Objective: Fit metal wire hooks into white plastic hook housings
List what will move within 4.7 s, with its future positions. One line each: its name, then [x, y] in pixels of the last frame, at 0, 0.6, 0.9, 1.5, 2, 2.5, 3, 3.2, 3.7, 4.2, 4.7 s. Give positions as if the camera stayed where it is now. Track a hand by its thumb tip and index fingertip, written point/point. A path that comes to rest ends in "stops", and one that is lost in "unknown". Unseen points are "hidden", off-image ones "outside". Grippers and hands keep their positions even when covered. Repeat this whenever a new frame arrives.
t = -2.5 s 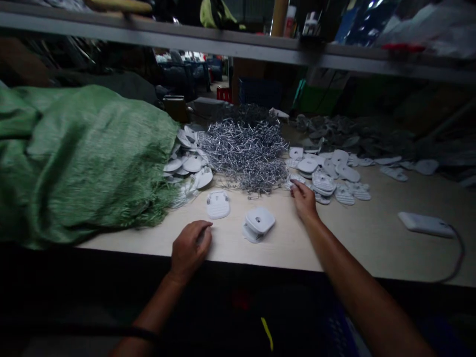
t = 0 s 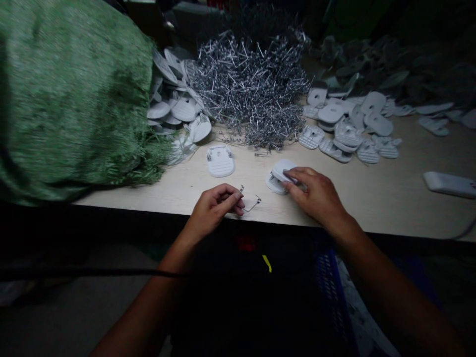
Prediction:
white two-piece plastic hook housing: [283, 176] [284, 171] [284, 171] [284, 171] [284, 171] [284, 171] [284, 171] [284, 171] [284, 171] [293, 183] [295, 186]
bent metal wire hook: [249, 201] [271, 199] [276, 197] [279, 194] [279, 192] [283, 188] [290, 203] [291, 203] [293, 204] [295, 201] [299, 199]
left hand: [243, 195]/[240, 200] [268, 192]/[264, 196] [273, 192]/[270, 198] [272, 191]/[270, 197] [273, 187]/[270, 176] [278, 182]/[282, 164] [285, 199]/[280, 185] [288, 200]/[283, 193] [290, 199]/[282, 191] [289, 195]/[296, 182] [288, 192]/[296, 183]
right hand: [286, 184]/[282, 174] [281, 203]/[279, 200] [285, 197]/[285, 195] [286, 194]/[286, 193] [287, 189]/[294, 188] [291, 186]/[298, 186] [301, 201]/[306, 202] [301, 202]/[306, 203] [306, 200]/[310, 203] [308, 199]/[313, 196] [311, 199]/[313, 182]

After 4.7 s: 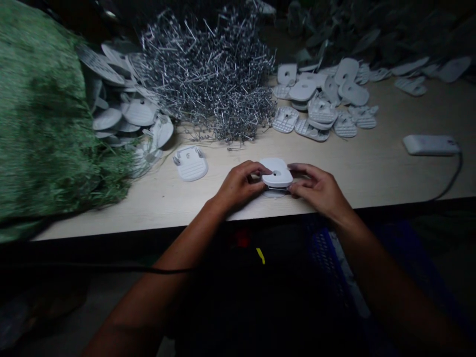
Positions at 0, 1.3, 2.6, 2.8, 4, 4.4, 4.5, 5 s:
white two-piece plastic hook housing: [275, 176] [283, 159] [288, 157] [287, 158] [286, 165] stops
white plastic housing plate: [162, 132] [162, 132] [109, 118] [146, 140] [156, 135] stops
left hand: [265, 184]/[271, 174] [190, 184]/[188, 172] [115, 136]/[119, 127] [163, 159]/[165, 152] unknown
right hand: [288, 188]/[289, 170] [285, 172]/[291, 166] [295, 165]/[298, 164] [297, 166]/[297, 164] [303, 170]/[300, 160] [299, 171]/[301, 162] unknown

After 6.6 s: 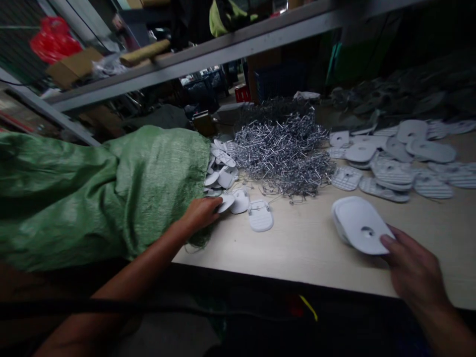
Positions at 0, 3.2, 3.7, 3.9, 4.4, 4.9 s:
white plastic housing plate with lugs: [260, 215] [260, 215] [260, 215] [260, 215] [262, 237] [258, 233]
left hand: [217, 213]/[218, 209] [250, 231]/[250, 228] [244, 221]/[240, 208] [237, 218]/[236, 203] [216, 223]/[219, 215] [217, 223]/[220, 216]

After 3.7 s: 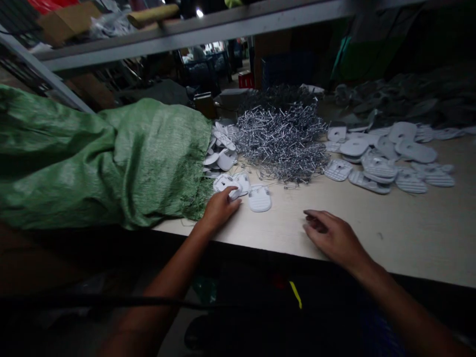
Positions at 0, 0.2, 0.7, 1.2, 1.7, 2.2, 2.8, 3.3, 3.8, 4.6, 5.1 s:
white plastic housing plate with lugs: [259, 199] [259, 199] [256, 215] [252, 212] stops
left hand: [239, 200]/[237, 188] [233, 197]/[233, 184] [213, 200]/[216, 193] [213, 200]/[217, 195] [214, 201]/[218, 196] [211, 200]/[216, 197] [211, 201]/[216, 198] [211, 201]/[216, 198] [211, 201]/[217, 199] [210, 201]/[216, 199] [221, 189]/[222, 187]
right hand: [309, 226]/[305, 213] [273, 228]/[268, 210] [265, 235]/[259, 220] [249, 187]/[247, 181] [248, 156]/[249, 160] [250, 152]/[255, 157] [247, 156]/[247, 158] [252, 160]/[254, 162] [251, 165]/[248, 163] [253, 161]/[248, 162] [258, 162]/[252, 161]

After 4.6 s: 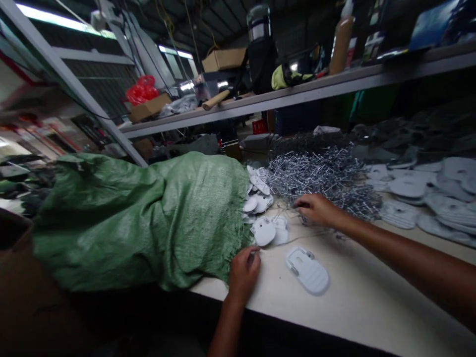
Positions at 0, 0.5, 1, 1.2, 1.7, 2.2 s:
bent metal wire hook: [292, 208] [297, 207] [302, 202] [299, 202] stops
left hand: [257, 254]/[261, 250] [272, 240]/[269, 236] [295, 212]/[289, 220] [299, 207]/[291, 217] [294, 201]/[286, 205] [296, 196]/[289, 202]
right hand: [300, 206]/[294, 207] [305, 207]/[299, 206] [308, 203]/[304, 201] stops

